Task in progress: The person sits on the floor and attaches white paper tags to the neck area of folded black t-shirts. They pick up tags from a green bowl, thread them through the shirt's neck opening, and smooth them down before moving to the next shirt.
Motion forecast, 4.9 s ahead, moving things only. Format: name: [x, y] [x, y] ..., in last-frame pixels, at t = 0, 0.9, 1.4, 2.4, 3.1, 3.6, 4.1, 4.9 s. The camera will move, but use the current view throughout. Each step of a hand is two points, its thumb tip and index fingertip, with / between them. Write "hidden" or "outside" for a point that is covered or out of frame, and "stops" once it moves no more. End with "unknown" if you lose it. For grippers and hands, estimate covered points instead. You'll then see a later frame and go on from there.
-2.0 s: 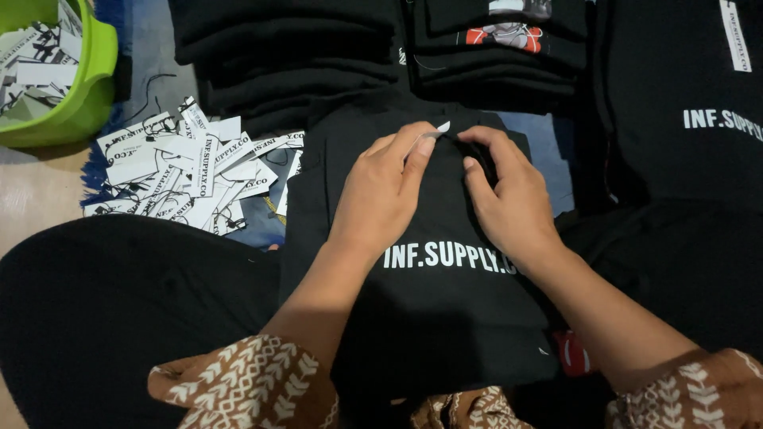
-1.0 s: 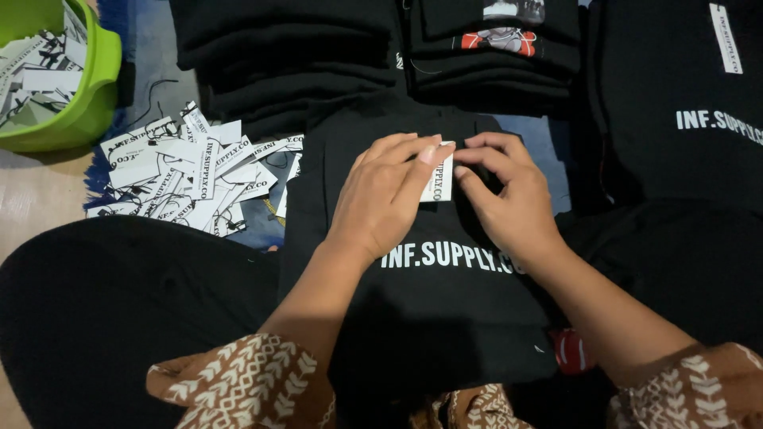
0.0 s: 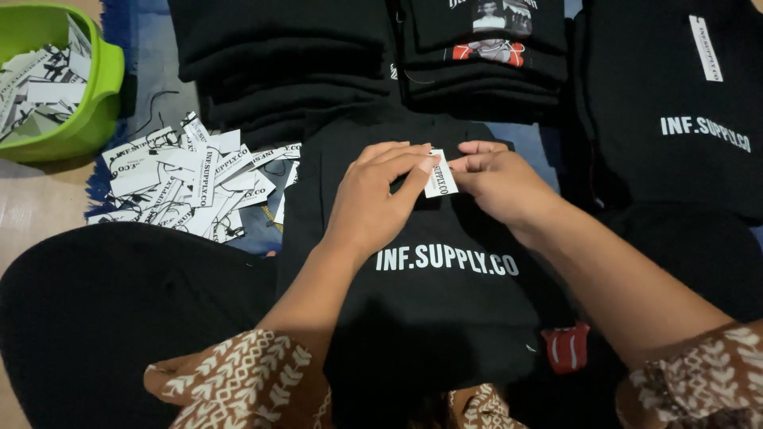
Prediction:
white paper hang tag: [439, 174] [434, 187] [430, 177] [430, 177] [431, 176] [428, 175] [418, 167] [413, 166]
left hand: [427, 165]/[436, 162] [429, 181]/[399, 134] [370, 151]/[357, 134] [338, 154]/[317, 126] [358, 125]/[326, 139] [341, 119]/[319, 113] [340, 146]/[296, 143] [436, 167]/[403, 121]
right hand: [448, 176]/[443, 177] [446, 151]/[455, 119] [464, 151]/[476, 134] [503, 164]/[516, 157] [491, 143]/[509, 146] [496, 132]/[516, 115] [483, 152]/[509, 174] [468, 158]/[468, 130]

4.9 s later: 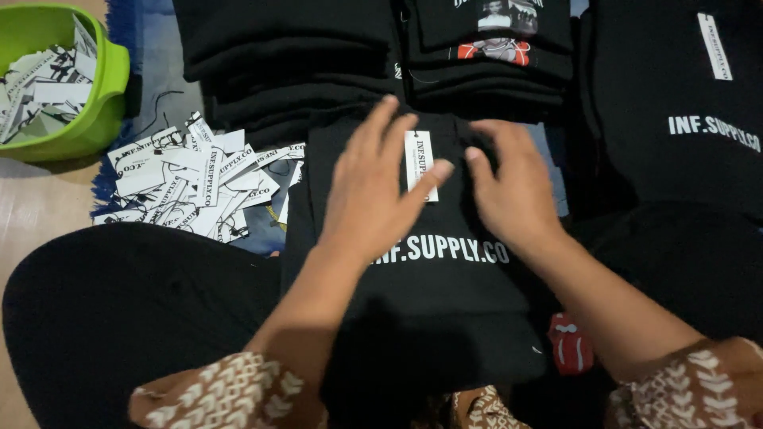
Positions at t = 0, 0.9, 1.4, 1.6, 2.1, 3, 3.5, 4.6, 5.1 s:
white paper hang tag: [421, 166] [400, 147] [406, 145] [408, 148] [407, 148] [407, 148] [424, 158] [422, 167] [423, 167]
left hand: [444, 167]/[411, 120] [412, 147]/[420, 129] [414, 146]/[420, 134] [417, 150]/[420, 138] [412, 145]/[423, 150] [412, 144]/[420, 144] [416, 151]/[419, 141] [340, 161]/[298, 139] [326, 146]/[312, 155]
right hand: [476, 158]/[477, 129] [466, 174]/[437, 136] [470, 176]/[430, 148] [463, 174]/[427, 150] [420, 167]/[430, 163] [419, 157]/[439, 153] [457, 157]/[452, 130] [500, 154]/[520, 153] [499, 154]/[521, 158]

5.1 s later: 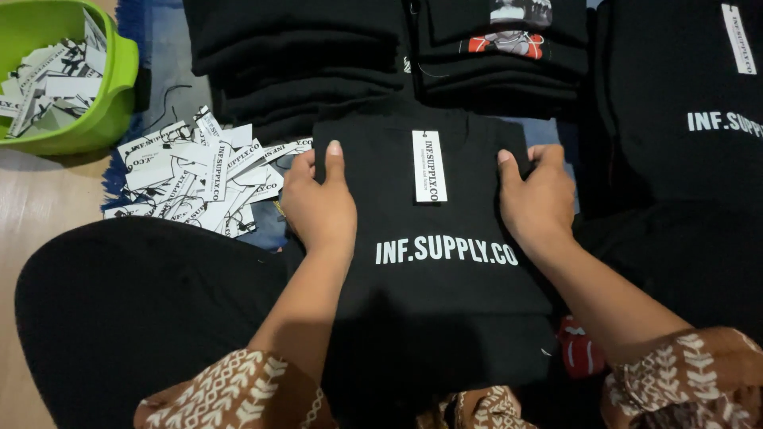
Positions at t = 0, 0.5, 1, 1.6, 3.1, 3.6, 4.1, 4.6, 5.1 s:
folded black INF.SUPPLY.CO t-shirt: [433, 217] [431, 220] [431, 222] [427, 214] [448, 196] [512, 169] [542, 129] [538, 117] [703, 111]
white paper hang tag: [429, 167] [426, 170] [427, 170] [427, 165] [441, 140] [490, 107] [528, 80] [527, 69] [736, 72]
left hand: [333, 146]/[318, 154] [329, 142]/[308, 149] [338, 120]/[317, 115] [332, 102]/[309, 106] [372, 154]/[378, 132] [410, 154]/[418, 113] [464, 139]/[455, 86] [476, 174]/[457, 111] [429, 166]/[418, 135]
right hand: [506, 154]/[528, 159] [503, 143]/[523, 142] [496, 136]/[511, 122] [498, 110]/[508, 97] [504, 177]/[502, 140] [594, 138]/[566, 109] [640, 108]/[632, 56] [650, 125]/[623, 101] [526, 135]/[512, 121]

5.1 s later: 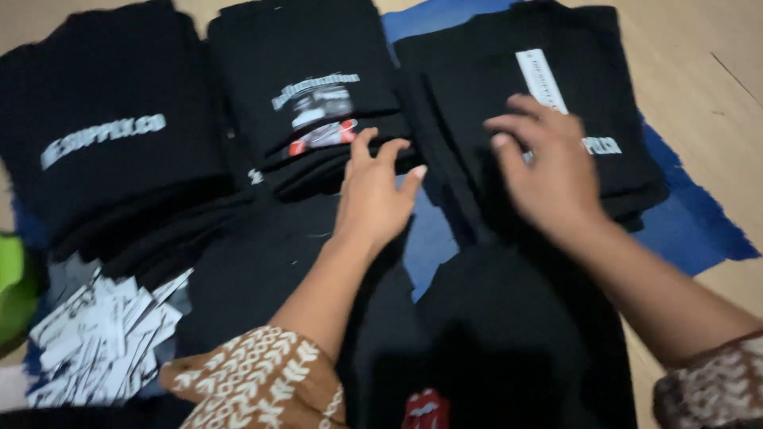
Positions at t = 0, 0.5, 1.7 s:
left hand: [415, 176]/[404, 147] [377, 191]/[368, 177] [404, 184]/[404, 168]
right hand: [505, 145]/[491, 133] [407, 193]/[403, 172] [425, 190]/[422, 174]

